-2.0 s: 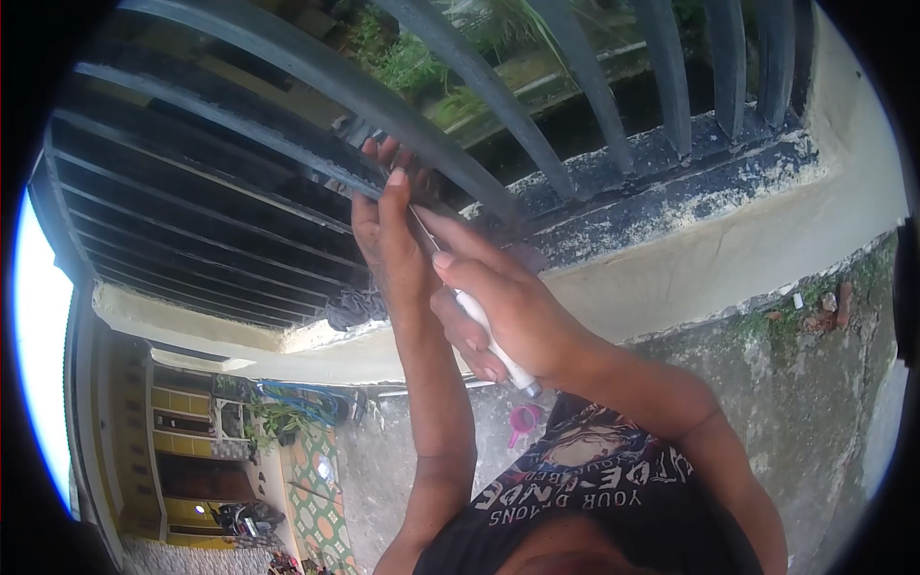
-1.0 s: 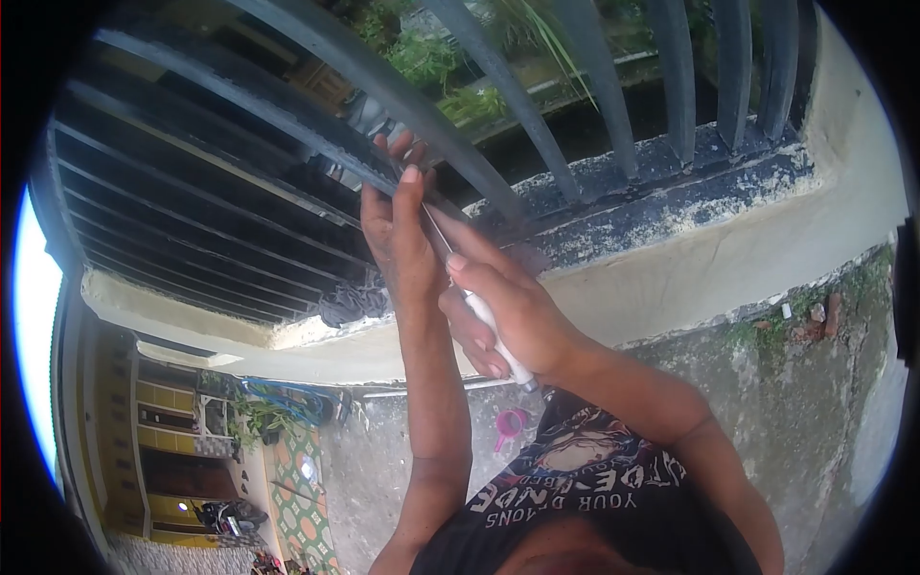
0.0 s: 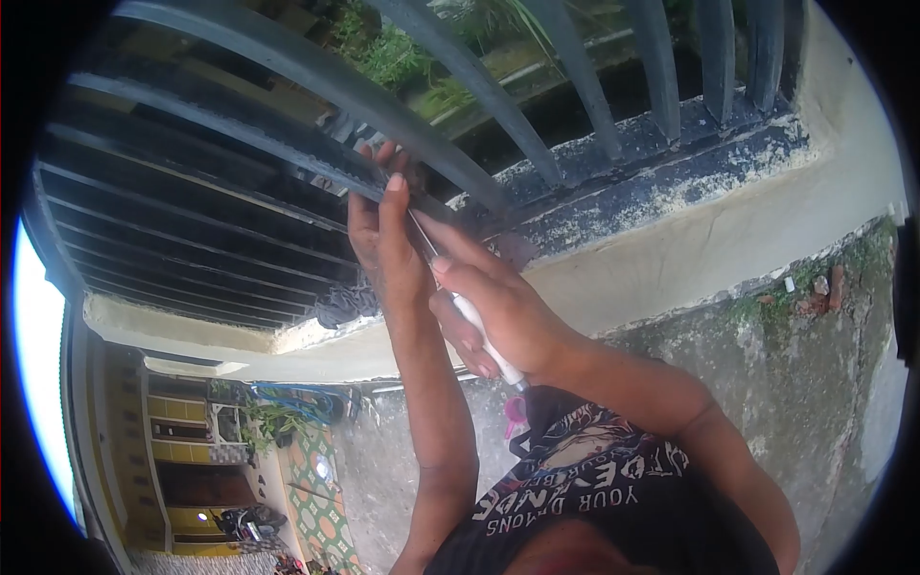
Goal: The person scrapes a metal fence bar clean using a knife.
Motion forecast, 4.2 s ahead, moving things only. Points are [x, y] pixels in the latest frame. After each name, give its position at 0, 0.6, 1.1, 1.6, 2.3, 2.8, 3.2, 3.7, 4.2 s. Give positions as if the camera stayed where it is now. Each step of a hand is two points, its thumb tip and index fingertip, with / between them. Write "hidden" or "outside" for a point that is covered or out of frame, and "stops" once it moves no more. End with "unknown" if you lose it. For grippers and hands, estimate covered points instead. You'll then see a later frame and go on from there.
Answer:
white-handled knife: [454, 293] [448, 293] [455, 289] [474, 284] [466, 286] [480, 286] [476, 292] [482, 290] [473, 288]
left hand: [394, 174]/[375, 148] [385, 170]/[361, 145] [410, 185]/[383, 159] [434, 192]/[402, 167] [420, 192]/[385, 163] [439, 199]/[404, 173] [437, 201]/[399, 172] [448, 205]/[410, 175] [433, 198]/[398, 172]
right hand: [440, 259]/[406, 227] [438, 252]/[403, 222] [449, 271]/[417, 242] [470, 263]/[444, 238] [463, 268]/[441, 243] [475, 271]/[451, 243] [474, 276]/[450, 245] [476, 275]/[457, 248] [469, 275]/[445, 247]

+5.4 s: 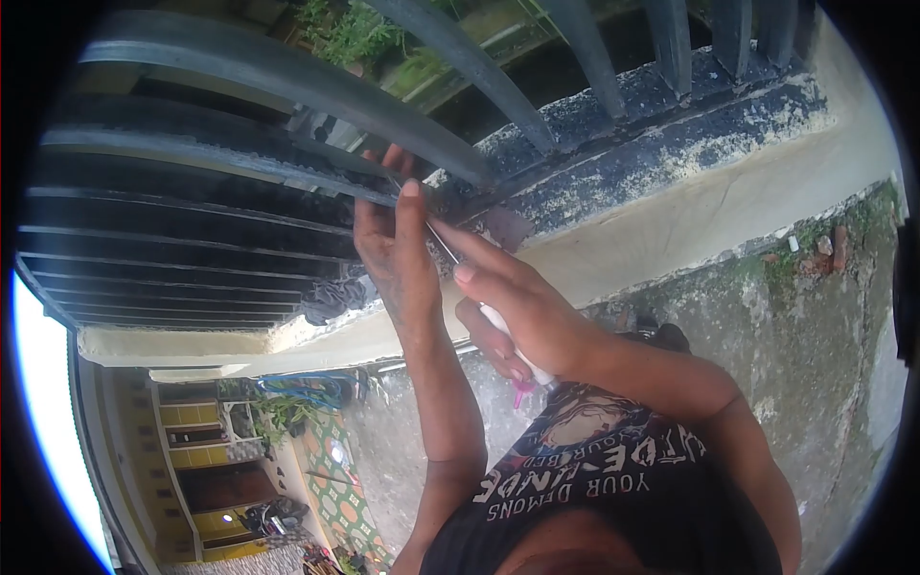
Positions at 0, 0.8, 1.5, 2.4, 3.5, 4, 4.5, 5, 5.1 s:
white-handled knife: [470, 285] [474, 285] [473, 282] [362, 310] [406, 314] [411, 308] [419, 308] [455, 299] [449, 301]
left hand: [414, 182]/[373, 158] [423, 187]/[380, 159] [419, 184]/[372, 157] [293, 147]/[275, 115] [355, 177]/[331, 136] [358, 177]/[339, 138] [347, 175]/[316, 137] [394, 181]/[353, 148] [379, 178]/[342, 144]
right hand: [463, 268]/[433, 238] [462, 271]/[434, 236] [469, 267]/[436, 231] [327, 282]/[312, 216] [327, 290]/[316, 214] [386, 290]/[368, 226] [385, 292]/[358, 229] [434, 285]/[400, 232] [426, 285]/[391, 232]

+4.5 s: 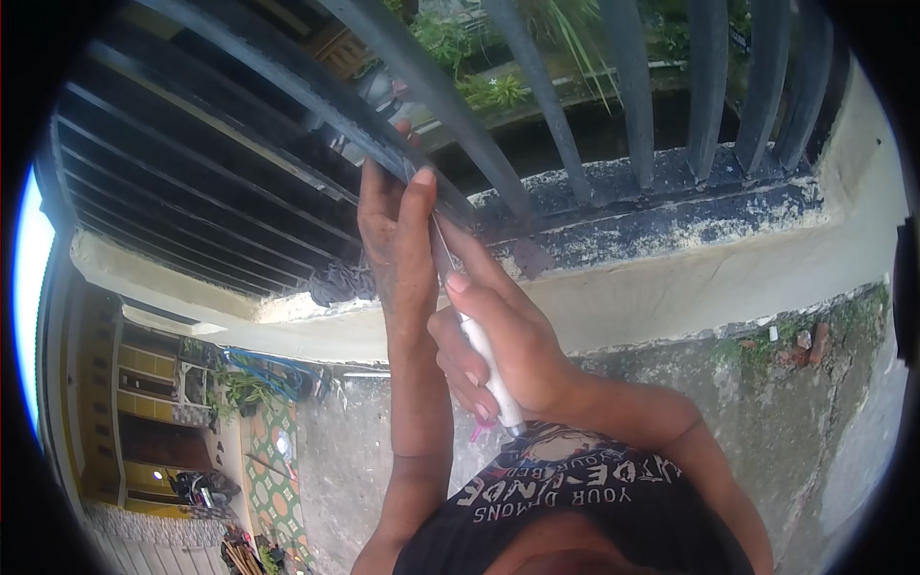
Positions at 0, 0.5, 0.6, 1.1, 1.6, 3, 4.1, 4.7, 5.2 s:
white-handled knife: [460, 299] [484, 302] [481, 301] [475, 305] [474, 308] [470, 313] [489, 318] stops
left hand: [429, 171]/[402, 130] [458, 190]/[424, 151] [449, 183]/[417, 144] [444, 185]/[415, 145] [434, 180]/[407, 139] [441, 188]/[409, 146] [469, 209]/[442, 164] [454, 202]/[428, 153] [443, 210]/[415, 167]
right hand: [455, 271]/[425, 219] [480, 282]/[452, 234] [476, 279]/[446, 232] [464, 282]/[445, 233] [467, 281]/[441, 230] [469, 288]/[442, 241] [493, 290]/[462, 255] [491, 288]/[457, 249] [489, 295]/[452, 258]

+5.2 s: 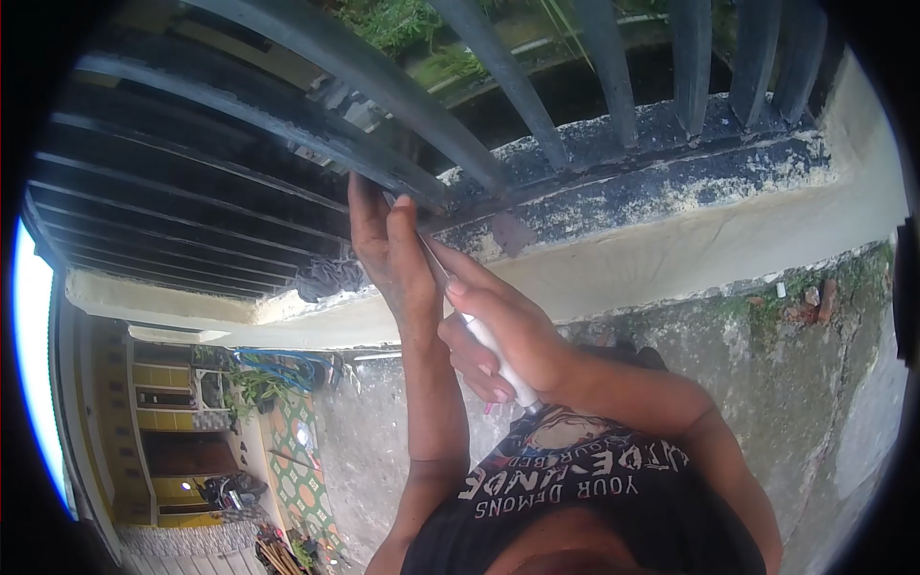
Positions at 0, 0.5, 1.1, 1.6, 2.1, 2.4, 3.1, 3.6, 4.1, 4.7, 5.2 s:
white-handled knife: [460, 305] [456, 304] [472, 295] [470, 290] [469, 289] [472, 289] [452, 317] [363, 248] [394, 253] [398, 230] [400, 253]
left hand: [405, 195]/[374, 153] [420, 178]/[383, 142] [420, 174]/[398, 142] [415, 173]/[390, 141] [413, 172]/[388, 140] [412, 174]/[378, 143] [396, 218]/[342, 183] [246, 94]/[259, 75] [300, 107]/[302, 80] [276, 101]/[290, 74] [307, 111]/[301, 83]
right hand: [455, 287]/[419, 246] [453, 292]/[430, 234] [463, 272]/[430, 231] [455, 270]/[431, 226] [453, 270]/[427, 222] [462, 269]/[428, 227] [447, 317]/[423, 263] [302, 215]/[273, 162] [347, 224]/[315, 173] unknown

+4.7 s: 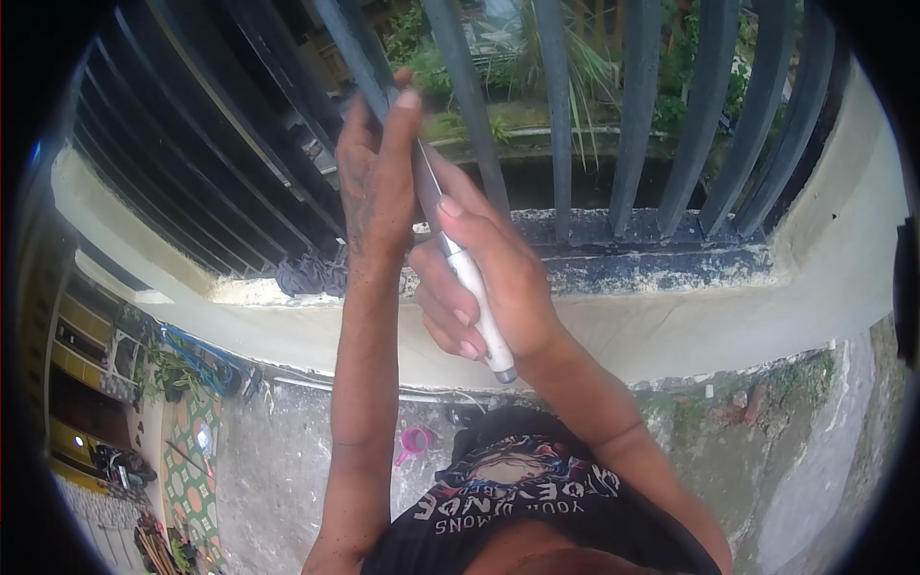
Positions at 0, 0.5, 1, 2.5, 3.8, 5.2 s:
white-handled knife: [446, 243] [450, 259] [462, 273] [438, 270] [448, 271] [439, 287]
left hand: [410, 97]/[407, 81] [422, 118]/[409, 92] [442, 151]/[422, 119] [422, 123]/[410, 93] [429, 134]/[413, 101] [428, 145]/[413, 106]

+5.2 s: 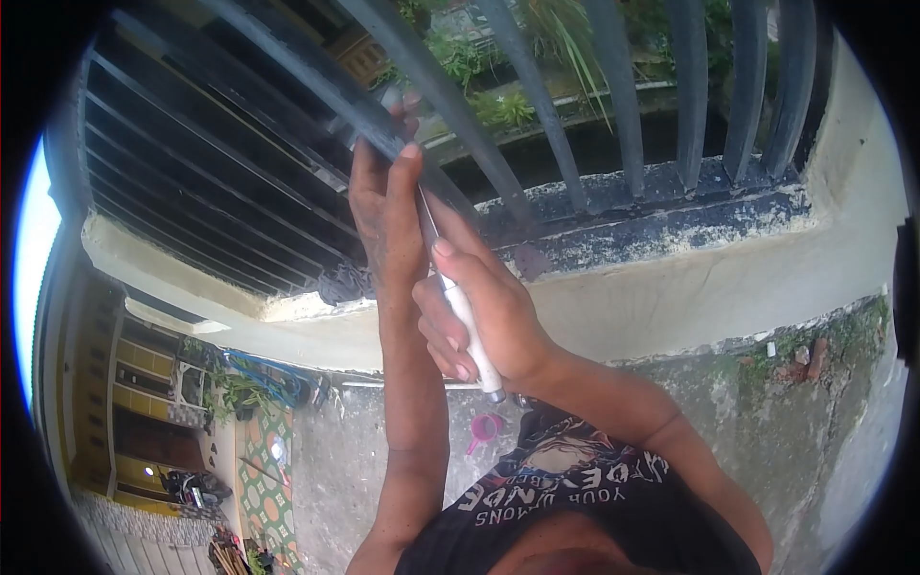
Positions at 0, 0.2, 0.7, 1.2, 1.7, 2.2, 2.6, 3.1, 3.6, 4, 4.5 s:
white-handled knife: [446, 279] [441, 280] [451, 275] [457, 282] [450, 263] [458, 273] [464, 271] [468, 277] [453, 283] [444, 286] [463, 260]
left hand: [409, 144]/[393, 110] [409, 146]/[394, 110] [410, 148]/[393, 112] [419, 155]/[398, 120] [406, 141]/[387, 104] [424, 153]/[399, 115] [424, 153]/[402, 117] [430, 166]/[413, 136] [414, 156]/[390, 118] [414, 159]/[389, 123] [424, 146]/[397, 112]
right hand: [443, 242]/[411, 190] [434, 249]/[410, 197] [445, 244]/[415, 196] [448, 248]/[422, 200] [443, 227]/[407, 181] [456, 242]/[424, 198] [467, 239]/[426, 195] [467, 251]/[436, 205] [448, 258]/[415, 210] [439, 260]/[410, 210] [455, 232]/[425, 188]

